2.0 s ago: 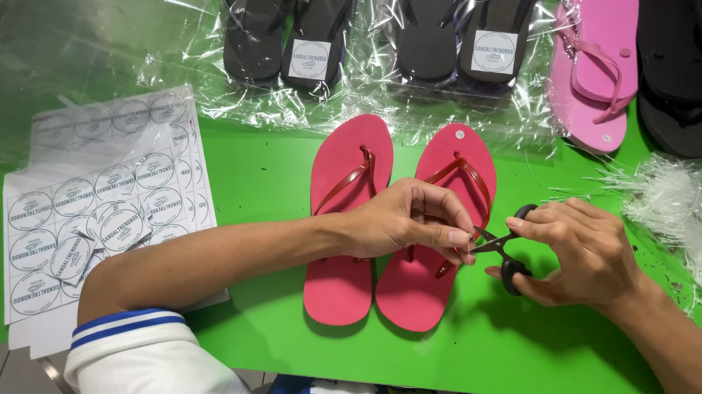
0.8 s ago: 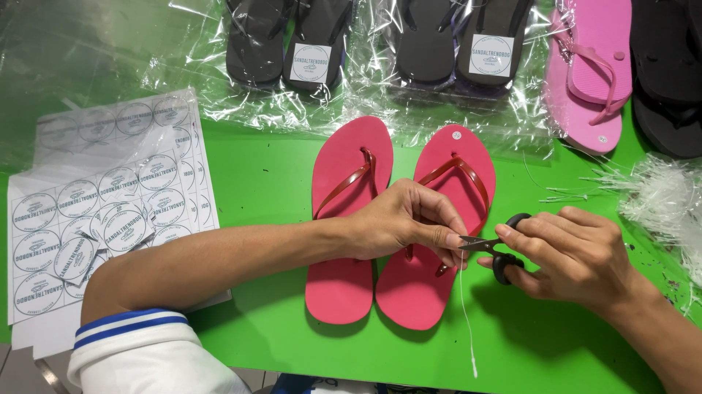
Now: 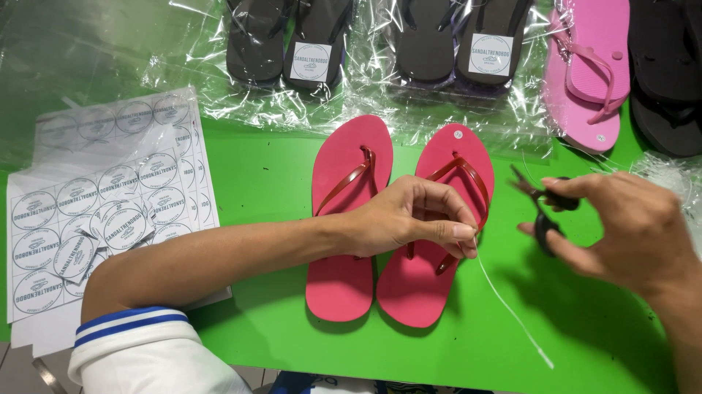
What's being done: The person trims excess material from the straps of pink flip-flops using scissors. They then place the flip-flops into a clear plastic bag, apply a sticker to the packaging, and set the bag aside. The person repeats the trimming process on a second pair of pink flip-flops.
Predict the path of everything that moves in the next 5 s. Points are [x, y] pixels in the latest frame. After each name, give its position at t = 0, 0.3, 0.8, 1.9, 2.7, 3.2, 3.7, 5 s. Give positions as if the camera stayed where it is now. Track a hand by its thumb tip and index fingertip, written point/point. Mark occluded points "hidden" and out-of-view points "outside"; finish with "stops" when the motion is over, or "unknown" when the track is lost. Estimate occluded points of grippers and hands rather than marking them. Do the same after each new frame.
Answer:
black scissors: [540, 200] [595, 226] [597, 250] [601, 258] [587, 256] stops
coral-pink flip-flop with size sticker: [439, 224] [439, 224] [439, 224] [439, 224] [439, 224] [428, 226] [422, 223] [416, 233]
thin white plastic tag fastener: [507, 306] hidden hidden [340, 244] [377, 203] [372, 197] hidden [394, 204]
left hand: [465, 237]/[472, 235] [470, 206]/[461, 199] [294, 151]/[308, 139] [272, 305]/[304, 299] [336, 237]/[342, 240] [333, 232]/[340, 234] [335, 221]/[348, 225] [383, 205]/[382, 182]
right hand: [533, 231]/[558, 185] [605, 245]/[599, 217] [607, 272]/[604, 240] [614, 281]/[613, 250] [532, 239]/[546, 216] [418, 203]/[417, 192] [410, 205]/[407, 199] [405, 210]/[401, 202]

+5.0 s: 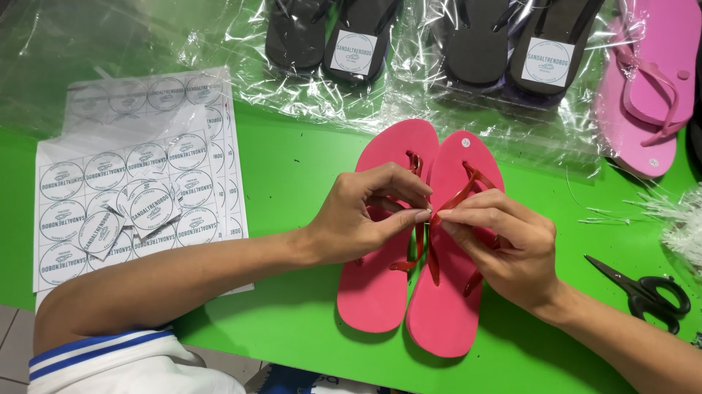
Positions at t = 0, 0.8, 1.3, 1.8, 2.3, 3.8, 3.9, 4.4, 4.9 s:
thin white plastic tag fastener: [432, 213] [431, 223] [435, 220] [434, 219] [434, 229] [423, 260] stops
clear plastic bag: hidden hidden hidden hidden hidden hidden hidden [96, 53] [219, 112]
left hand: [427, 218]/[429, 193] [423, 227]/[433, 205] [431, 222]/[429, 216] [425, 220]/[427, 220] [427, 225]/[426, 230] [203, 30]/[196, 3] [137, 4]/outside [67, 35]/[83, 26] unknown
right hand: [447, 224]/[444, 215] [439, 235]/[452, 227] [441, 230]/[448, 221] [440, 225]/[440, 220] [440, 231]/[440, 230] [480, 223]/[500, 182] [476, 224]/[493, 183] [473, 226]/[487, 181] [504, 218]/[514, 165]

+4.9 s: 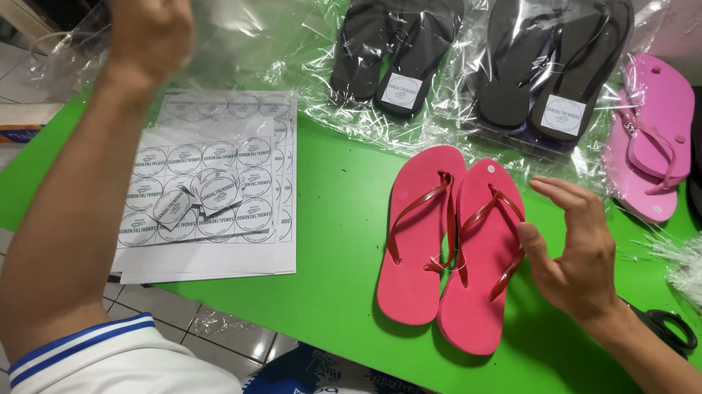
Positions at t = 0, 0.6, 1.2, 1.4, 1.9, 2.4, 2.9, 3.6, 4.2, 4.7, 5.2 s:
coral-pink flip-flop: [419, 234] [419, 234] [419, 234] [419, 234] [419, 234] [419, 234] [419, 234] [438, 286] [508, 351] [479, 254] [470, 251]
coral-pink flip-flop with size sticker: [483, 256] [483, 256] [483, 256] [483, 256] [483, 256] [483, 256] [483, 256] [499, 253] [520, 295] [525, 237] [530, 238]
clear plastic bag: [292, 123] [451, 213] [457, 161] [467, 188] [451, 225] [454, 218] [478, 186] [469, 140] [476, 139] [477, 131] [493, 115]
right hand: [526, 225]/[535, 184] [530, 290]/[541, 221] [502, 272]/[494, 264] [507, 291]/[483, 275] [508, 304]/[485, 291] [511, 315]/[484, 296] [503, 320]/[503, 319] [468, 289]/[462, 269] [532, 312]/[514, 295] [515, 244]/[511, 224] [513, 243]/[507, 219]

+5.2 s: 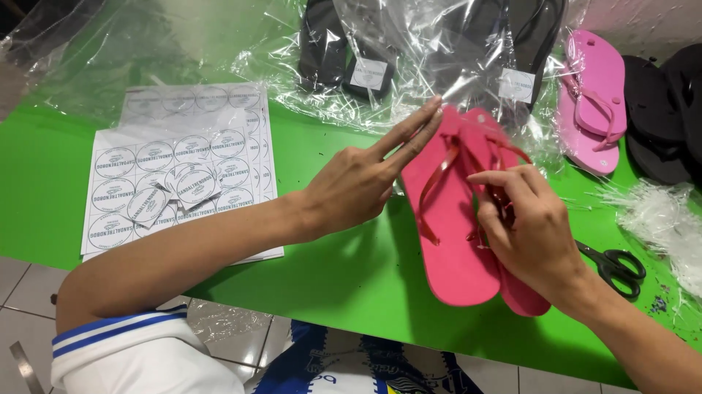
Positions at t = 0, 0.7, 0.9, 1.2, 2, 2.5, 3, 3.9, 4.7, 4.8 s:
coral-pink flip-flop: [448, 208] [438, 144] [453, 111] [423, 98] [427, 185] [402, 169] [388, 173] [395, 174] [384, 163] [379, 163]
coral-pink flip-flop with size sticker: [499, 192] [478, 155] [494, 127] [473, 86] [476, 164] [449, 136] [444, 156] [445, 139] [436, 132] [433, 133]
clear plastic bag: [455, 77] [472, 72] [474, 67] [463, 86] [468, 221] [448, 197] [442, 199] [439, 191] [434, 188] [433, 188]
left hand: [377, 167]/[435, 123] [388, 179]/[467, 156] [383, 166]/[455, 129] [401, 184]/[486, 173] [373, 128]/[336, 78] [359, 100]/[375, 97] [355, 105]/[352, 102] [350, 130]/[351, 116] [341, 115]/[343, 116] [332, 107]/[336, 111]
right hand: [485, 195]/[477, 175] [477, 135]/[475, 93] [497, 106]/[503, 70] [465, 95]/[468, 50] [457, 172]/[458, 144] [446, 161]/[435, 142] [442, 208]/[441, 165] [445, 198]/[456, 175] [404, 239]/[430, 190] [411, 239]/[438, 194]

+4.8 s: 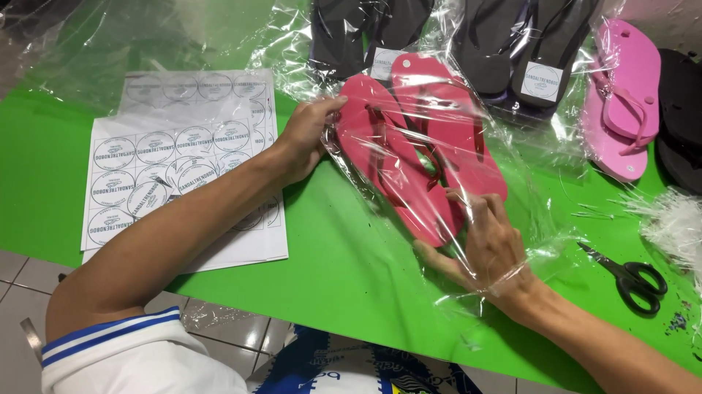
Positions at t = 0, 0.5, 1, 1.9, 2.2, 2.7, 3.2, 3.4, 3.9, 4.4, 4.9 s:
coral-pink flip-flop: [393, 161] [397, 175] [402, 201] [417, 202] [431, 202] [425, 204] [421, 197] stops
coral-pink flip-flop with size sticker: [452, 132] [460, 146] [473, 196] [490, 216] [501, 219] [496, 217] [487, 214] stops
clear plastic bag: [450, 192] [450, 202] [453, 242] [450, 239] [462, 239] [458, 240] [456, 244] [456, 244] [443, 247] [431, 251] [431, 251]
left hand: [345, 99]/[349, 104] [348, 119]/[349, 87] [372, 130]/[384, 100] [400, 112]/[407, 83] [397, 94]/[396, 85] [386, 89]/[386, 82] [413, 134]/[406, 104] [394, 163]/[376, 122] [368, 146]/[356, 95] [255, 147]/[258, 125] [204, 199]/[197, 184]
right hand: [423, 243]/[455, 198] [436, 284]/[465, 213] [508, 380]/[505, 357] [533, 148]/[537, 150] [569, 136]/[563, 149] [542, 142]/[542, 147] [551, 157]/[571, 138] [450, 289]/[458, 253] [348, 381]/[335, 370] [513, 226]/[523, 196] [516, 234]/[524, 201]

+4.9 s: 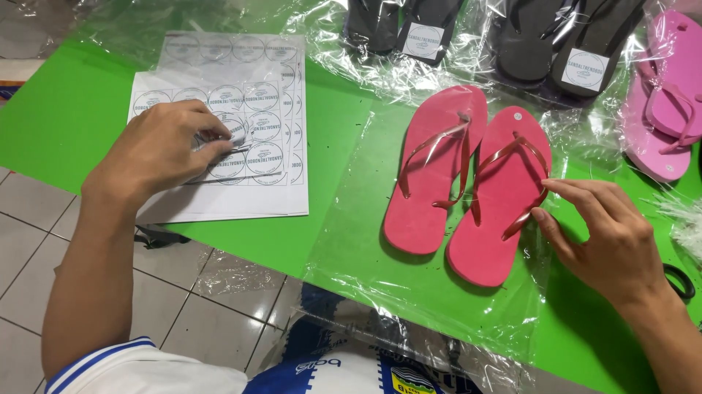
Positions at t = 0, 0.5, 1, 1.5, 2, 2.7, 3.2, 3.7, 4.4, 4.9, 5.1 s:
clear plastic bag: [441, 228] [441, 228] [441, 228] [452, 226] [457, 226] [460, 222] [463, 222] [455, 225] [449, 218] stops
square white logo label: [223, 134] [368, 187] [487, 259] [523, 329] [484, 268] [489, 258] [493, 252] stops
left hand: [230, 151]/[225, 137] [342, 207]/[349, 210] [472, 311]/[490, 297] [395, 319]/[452, 273] [467, 256]/[460, 254] [466, 263]/[459, 261] [467, 266]/[460, 260] [395, 350]/[387, 300] [338, 278]/[350, 249] [339, 272]/[347, 224] [325, 273]/[366, 262]
right hand: [536, 216]/[549, 181] [539, 231]/[553, 213] [500, 308]/[494, 287] [544, 369]/[542, 358] [505, 311]/[484, 285] [499, 297]/[485, 280] [495, 303]/[481, 270] [525, 393]/[540, 338] [530, 362]/[526, 323] [534, 345]/[556, 306] [536, 355]/[536, 310]

